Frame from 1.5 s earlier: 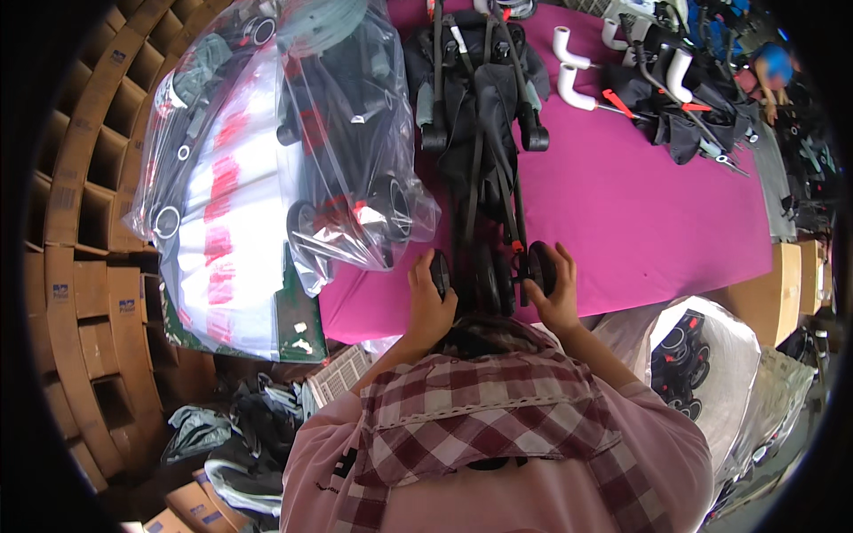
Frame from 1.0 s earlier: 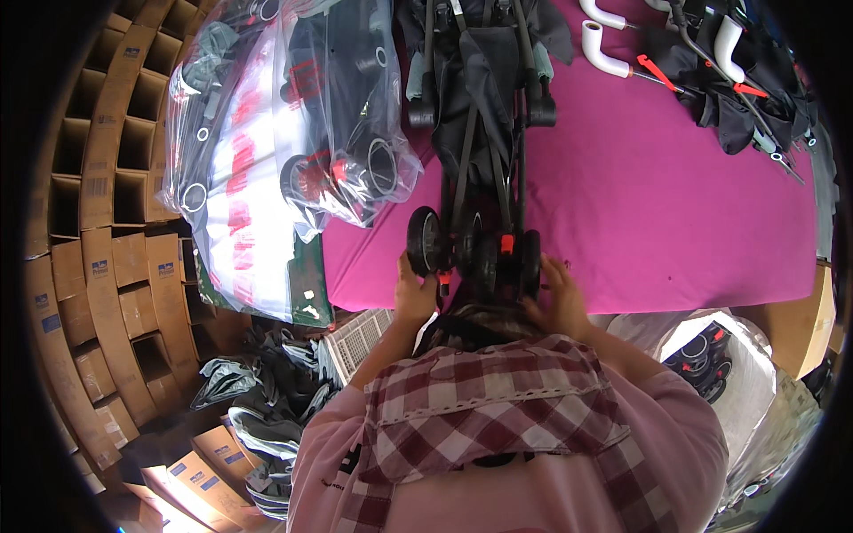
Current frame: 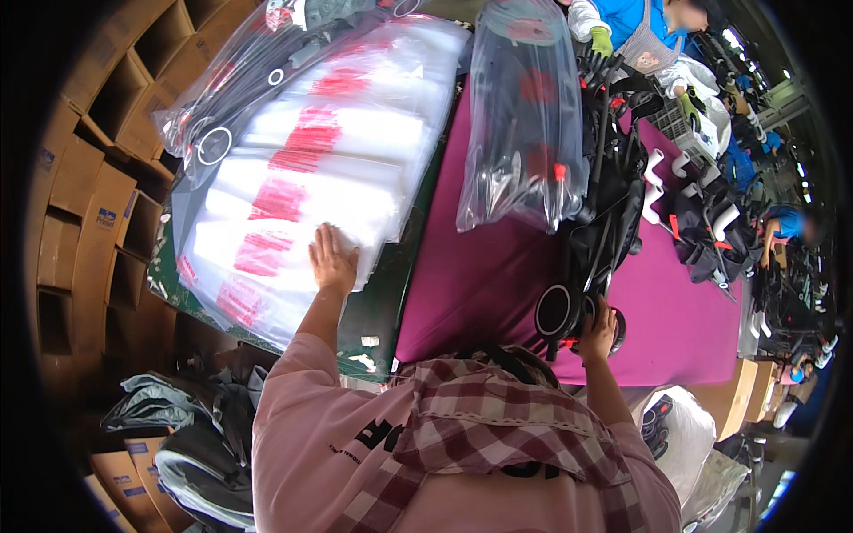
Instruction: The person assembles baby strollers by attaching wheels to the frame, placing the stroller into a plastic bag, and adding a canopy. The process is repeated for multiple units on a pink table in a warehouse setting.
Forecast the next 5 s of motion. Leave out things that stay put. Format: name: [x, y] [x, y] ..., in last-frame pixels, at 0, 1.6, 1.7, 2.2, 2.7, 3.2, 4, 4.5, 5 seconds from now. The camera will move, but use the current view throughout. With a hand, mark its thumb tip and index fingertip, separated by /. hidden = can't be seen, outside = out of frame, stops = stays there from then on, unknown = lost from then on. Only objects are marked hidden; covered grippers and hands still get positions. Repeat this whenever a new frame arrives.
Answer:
clear plastic bag with red print: [327, 187] [377, 184] [406, 179] [420, 219] [396, 295] [420, 302] [444, 404] [472, 455] [468, 436]
left hand: [355, 251]/[332, 228] [334, 282]/[335, 289] [317, 280]/[323, 291] [404, 306]/[414, 321] [363, 420]/[355, 420] [463, 304]/[443, 282] [424, 444]/[420, 441] [478, 479]/[489, 484] [458, 460]/[455, 448]
right hand: [590, 316]/[601, 296] [495, 335]/[491, 329] [480, 349]/[475, 344] [499, 351]/[495, 341] [490, 279]/[484, 287] [482, 378]/[480, 362] [492, 335]/[489, 330] [475, 430]/[457, 414] [509, 350]/[514, 344]

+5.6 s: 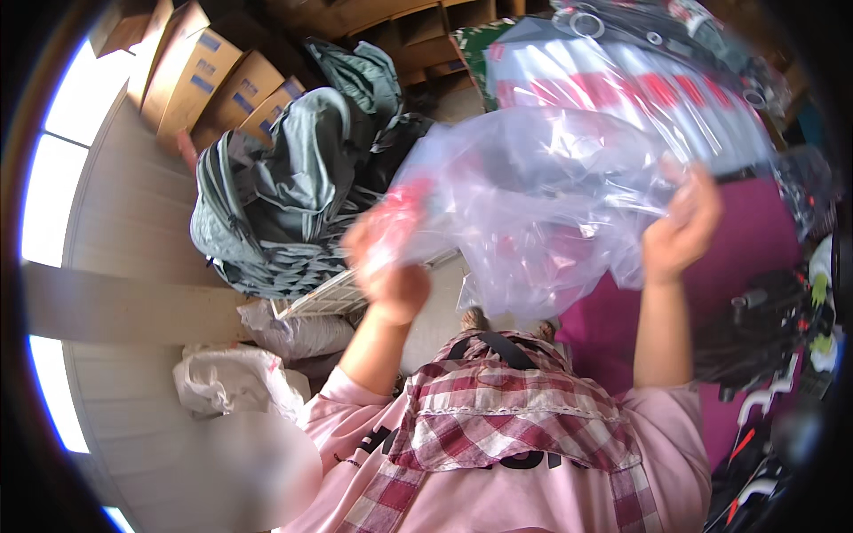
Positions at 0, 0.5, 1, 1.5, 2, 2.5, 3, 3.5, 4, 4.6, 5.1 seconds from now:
clear plastic bag with red print: [526, 207] [453, 234] [374, 238] [401, 211] [547, 191] [557, 192] [550, 183] [518, 227] [538, 194] stops
grey-green stroller canopy: [313, 160] [313, 160] [310, 151] [355, 55] [662, 259] [657, 243] [609, 147] [721, 188] [721, 272] [723, 330] [739, 353]
left hand: [412, 246]/[421, 228] [400, 222]/[394, 220] [337, 250]/[339, 249] [327, 160]/[352, 167] [597, 253]/[595, 232] [573, 261]/[584, 256] [610, 236]/[641, 218] [524, 164]/[537, 159] [634, 177]/[649, 195] [672, 212]/[671, 213] [726, 238]/[710, 216]
right hand: [680, 191]/[684, 169] [513, 199]/[517, 175] [350, 172]/[362, 185] outside [530, 311]/[547, 326] [743, 251]/[735, 254] [626, 198]/[658, 180] [775, 244]/[764, 236] [682, 297]/[690, 286] [760, 404]/[760, 397] [729, 430]/[730, 444]

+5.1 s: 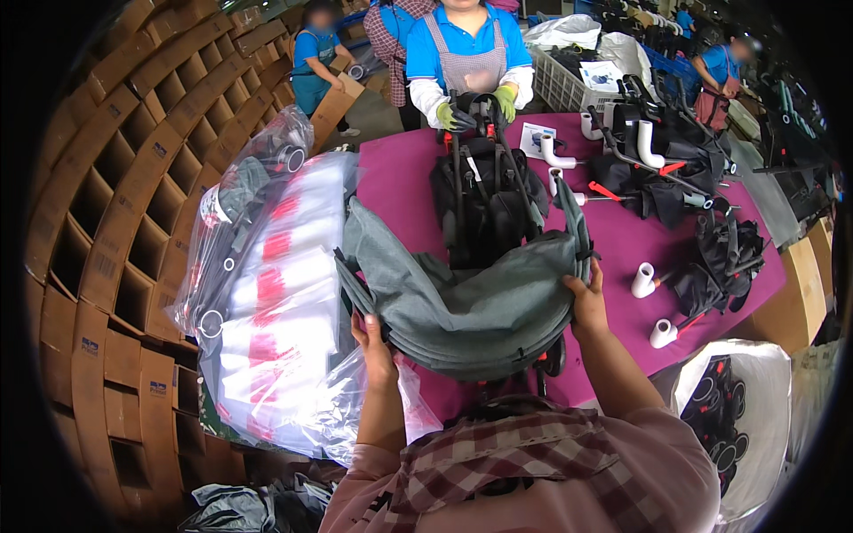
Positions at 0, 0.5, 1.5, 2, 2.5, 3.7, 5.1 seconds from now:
clear plastic bag with red print: [373, 406] [373, 406] [373, 406] [403, 349] [408, 484] [425, 522] [387, 528]
grey-green stroller canopy: [473, 306] [454, 315] [496, 162] [474, 148] stops
left hand: [368, 315]/[359, 311] [369, 344]/[332, 312] [457, 144]/[446, 139] [371, 351]/[370, 350] [375, 477]/[395, 478] [333, 519]/[342, 509] outside/[361, 520]
right hand: [567, 276]/[587, 255] [573, 279]/[593, 230] [530, 144]/[533, 141] [601, 263]/[599, 263] [398, 471]/[353, 454] [465, 523]/[475, 492] [384, 394]/[380, 383]

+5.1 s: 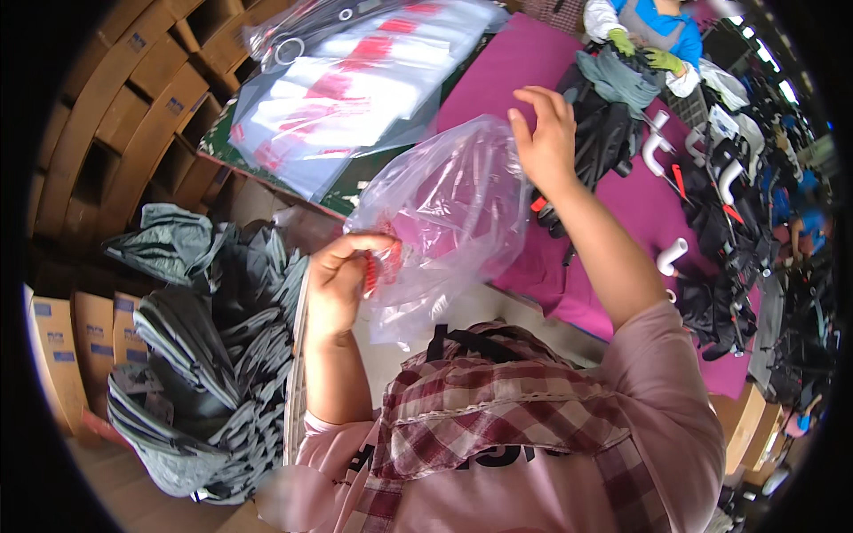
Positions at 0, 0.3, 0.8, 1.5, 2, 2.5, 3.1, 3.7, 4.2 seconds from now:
clear plastic bag with red print: [440, 227] [427, 218] [391, 219] [377, 215] [402, 213] [530, 188] [545, 150] [531, 112] [531, 112]
left hand: [355, 269]/[374, 237] [338, 253]/[341, 199] [304, 278]/[295, 238] [293, 261]/[275, 228] [336, 200]/[322, 166] [531, 104]/[517, 87] [613, 96]/[626, 104] [572, 141]/[590, 139] [636, 207]/[647, 207]
right hand: [517, 109]/[524, 97] [436, 330]/[452, 304] [390, 273]/[372, 229] [449, 257]/[448, 255] [473, 269]/[472, 264] [606, 230]/[600, 224] [637, 142]/[633, 141] [606, 169]/[599, 176] [613, 312]/[605, 318]

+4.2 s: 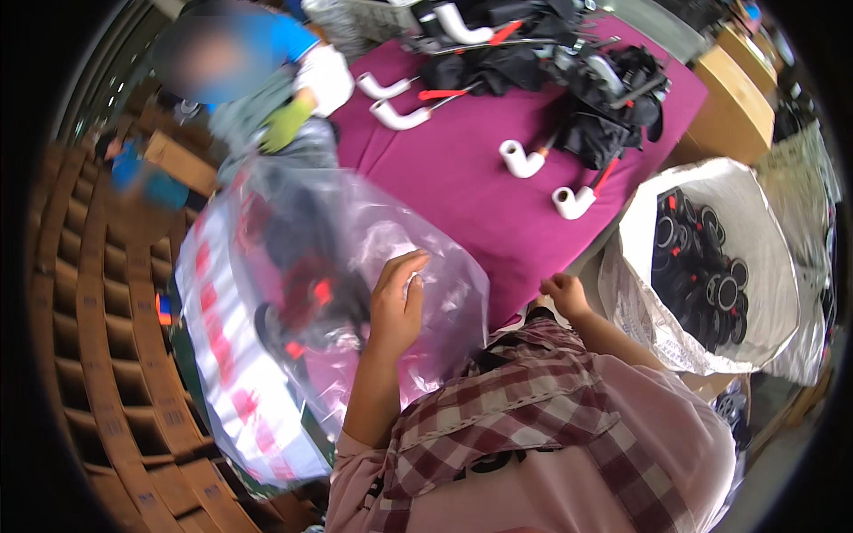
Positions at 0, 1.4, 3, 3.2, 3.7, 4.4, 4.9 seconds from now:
clear plastic bag with red print: [360, 286] [360, 286] [360, 286] [360, 286] [360, 286] [260, 267] [275, 268]
black stroller frame with white handles: [606, 113] [568, 185] [542, 210] [549, 221] [551, 188] [462, 220] [450, 217]
left hand: [418, 277]/[425, 259] [400, 208]/[402, 198] [404, 327]/[411, 327] [412, 348]/[422, 345] [372, 288]/[371, 285] [292, 330]/[295, 324] [342, 383]/[344, 376]
right hand: [542, 280]/[545, 288] [461, 299]/[481, 290] [616, 146]/[620, 139] [639, 157]/[644, 157] [649, 193]/[653, 198] [479, 303]/[504, 304] [477, 303]/[484, 306]

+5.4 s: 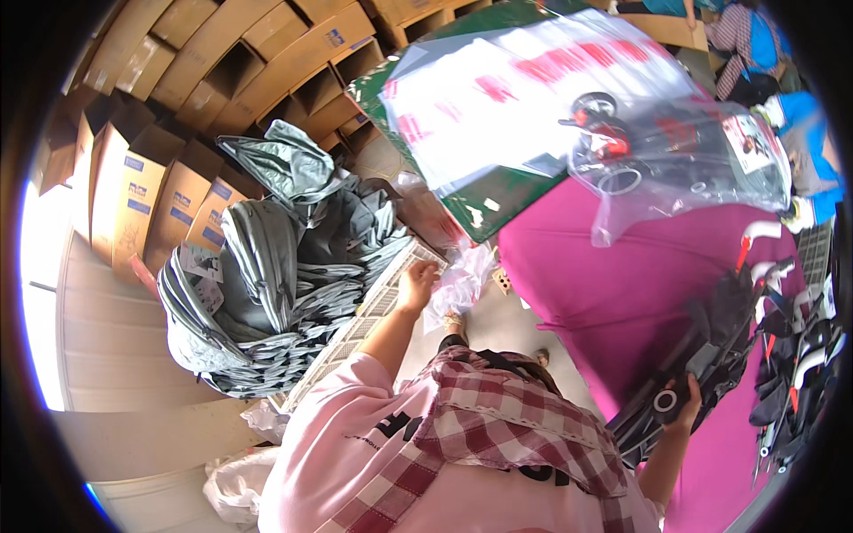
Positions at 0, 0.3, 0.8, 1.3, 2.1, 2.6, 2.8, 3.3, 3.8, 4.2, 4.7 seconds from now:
black stroller frame with white handles: [700, 360] [699, 348] [723, 334] [723, 334] [723, 334] [723, 334] [723, 334] [723, 334] [723, 334] [723, 334] [706, 349]
grey-green stroller canopy: [260, 260] [260, 260] [267, 226] [377, 76] [668, 333] [670, 319] [686, 315] [686, 393] [753, 323] [765, 304] [758, 290]
left hand: [430, 267]/[435, 266] [381, 236]/[367, 219] [289, 253]/[276, 244] [336, 189]/[326, 163] [600, 295]/[632, 290] [628, 233]/[621, 213] [648, 223]/[646, 185] [687, 338]/[717, 307] [750, 286]/[761, 269] [751, 252]/[758, 232] [607, 246]/[615, 243]
right hand: [692, 371]/[679, 375] [677, 327]/[695, 336] [463, 297]/[471, 284] [547, 259]/[556, 241] [705, 404]/[723, 401] [731, 400]/[747, 393] [737, 434]/[747, 418] [709, 450]/[726, 442] [784, 344]/[786, 331] [772, 366]/[770, 363] [605, 459]/[609, 463]

